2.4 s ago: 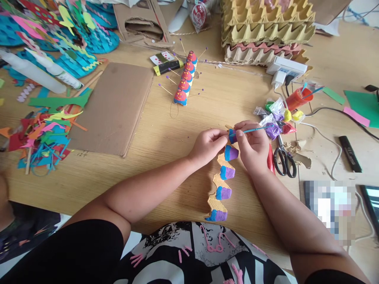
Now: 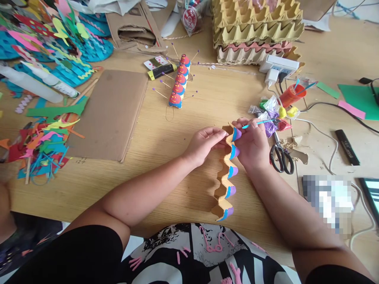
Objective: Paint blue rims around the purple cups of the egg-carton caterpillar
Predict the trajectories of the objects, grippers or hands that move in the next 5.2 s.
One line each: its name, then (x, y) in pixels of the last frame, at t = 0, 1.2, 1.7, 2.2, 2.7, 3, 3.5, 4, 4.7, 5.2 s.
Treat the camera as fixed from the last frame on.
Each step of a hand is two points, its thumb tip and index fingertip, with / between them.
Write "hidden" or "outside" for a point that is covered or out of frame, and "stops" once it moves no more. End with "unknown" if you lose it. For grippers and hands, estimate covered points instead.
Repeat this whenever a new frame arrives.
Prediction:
yellow egg-carton strip with purple and blue cups: (228, 171) (218, 166) (220, 168) (223, 168) (221, 170) (222, 170) (218, 172) (218, 171) (221, 169) (223, 168)
left hand: (231, 131)/(225, 135) (221, 122)/(222, 130) (222, 121)/(224, 131) (223, 122)/(223, 131) (221, 120)/(217, 133) (222, 118)/(217, 133) (218, 120)/(214, 133) (216, 116)/(216, 131) (224, 121)/(224, 130) (227, 127)/(228, 130)
right hand: (251, 123)/(251, 127) (242, 121)/(226, 122) (238, 123)/(226, 126) (237, 121)/(228, 125) (235, 122)/(224, 128) (235, 123)/(224, 127) (232, 125)/(221, 128) (231, 126)/(223, 129) (235, 122)/(224, 127) (237, 121)/(224, 124)

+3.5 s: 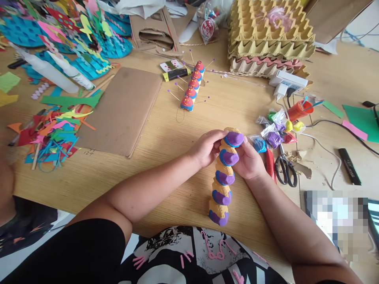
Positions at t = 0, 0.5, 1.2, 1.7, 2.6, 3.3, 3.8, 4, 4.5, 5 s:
yellow egg-carton strip with purple and blue cups: (224, 177) (224, 177) (228, 175) (229, 175) (231, 177) (226, 176) (229, 171) (228, 170) (215, 169) (220, 171)
left hand: (229, 127)/(223, 140) (228, 123)/(226, 137) (236, 129)/(234, 138) (240, 136)/(238, 138) (236, 129)/(232, 141) (231, 124)/(230, 138) (234, 127)/(233, 136) (233, 126)/(232, 136) (237, 128)/(232, 135) (233, 132)/(230, 138)
right hand: (243, 134)/(231, 135) (241, 135)/(232, 136) (246, 131)/(233, 134) (247, 130)/(234, 131) (245, 131)/(233, 133) (243, 132)/(231, 135) (251, 128)/(237, 133) (249, 133)/(246, 129) (238, 140)/(241, 129) (232, 143)/(236, 128)

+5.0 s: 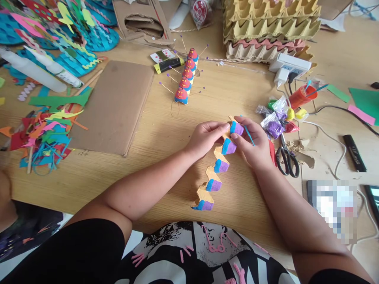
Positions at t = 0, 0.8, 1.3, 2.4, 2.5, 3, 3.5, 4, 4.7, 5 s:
yellow egg-carton strip with purple and blue cups: (219, 165) (220, 166) (221, 166) (216, 159) (216, 159) (217, 158) (214, 156) (211, 151) (214, 157) (214, 158)
thin blue paintbrush: (249, 135) (248, 135) (253, 133) (261, 131) (260, 132) (268, 130) (258, 128) (245, 127) (255, 133) (253, 135)
left hand: (231, 123)/(228, 130) (234, 124)/(229, 132) (233, 122)/(229, 131) (228, 114)/(229, 127) (228, 112)/(228, 127) (227, 111)/(225, 125) (221, 109)/(222, 123) (216, 107)/(216, 123) (222, 112)/(225, 123) (224, 110)/(224, 124)
right hand: (230, 135)/(234, 119) (230, 135)/(232, 120) (238, 130)/(240, 117) (233, 134)/(250, 120) (233, 135)/(251, 118) (257, 126)/(258, 108) (244, 128)/(251, 109) (235, 129)/(243, 112) (238, 131)/(238, 127) (238, 133)/(240, 135)

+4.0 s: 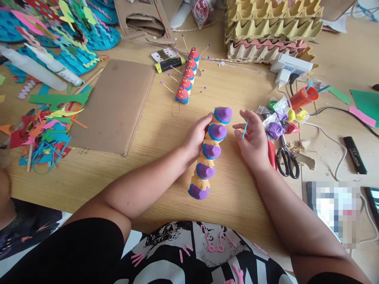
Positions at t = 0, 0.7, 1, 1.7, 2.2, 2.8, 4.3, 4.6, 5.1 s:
yellow egg-carton strip with purple and blue cups: (211, 151) (214, 158) stops
thin blue paintbrush: (246, 128) (255, 134) (253, 136) (255, 138) stops
left hand: (216, 107)/(217, 123) (223, 112)/(226, 123) (225, 111)/(225, 124) (221, 111)/(223, 123) (220, 111)/(223, 123) (222, 111)/(224, 123) (222, 108)/(224, 123) stops
right hand: (235, 129)/(244, 112) (238, 132)/(239, 128) (239, 133)/(241, 136) (237, 133)/(240, 136) stops

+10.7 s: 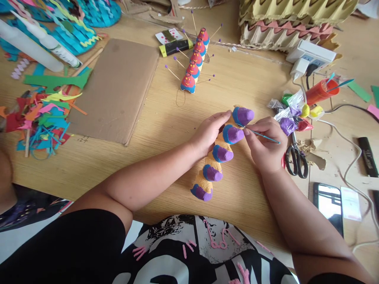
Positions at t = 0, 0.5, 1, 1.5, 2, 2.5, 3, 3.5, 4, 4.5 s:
thin blue paintbrush: (263, 136) (265, 134) (267, 138) (275, 133) (268, 134) (272, 135) (272, 134) (275, 134) stops
left hand: (235, 102)/(234, 117) (231, 100)/(233, 117) (238, 106)/(242, 115) (236, 110)/(238, 124) (240, 109)/(245, 116) (240, 109)/(244, 118) (238, 107)/(242, 120) (238, 109)/(241, 124) (238, 108)/(241, 122) (242, 108)/(244, 123)
right hand: (242, 131)/(246, 130) (246, 129)/(248, 132) (247, 129)/(250, 133) (259, 126)/(259, 132) (249, 128)/(251, 130) (252, 128)/(254, 130) (255, 128)/(254, 131) (255, 126)/(255, 130) stops

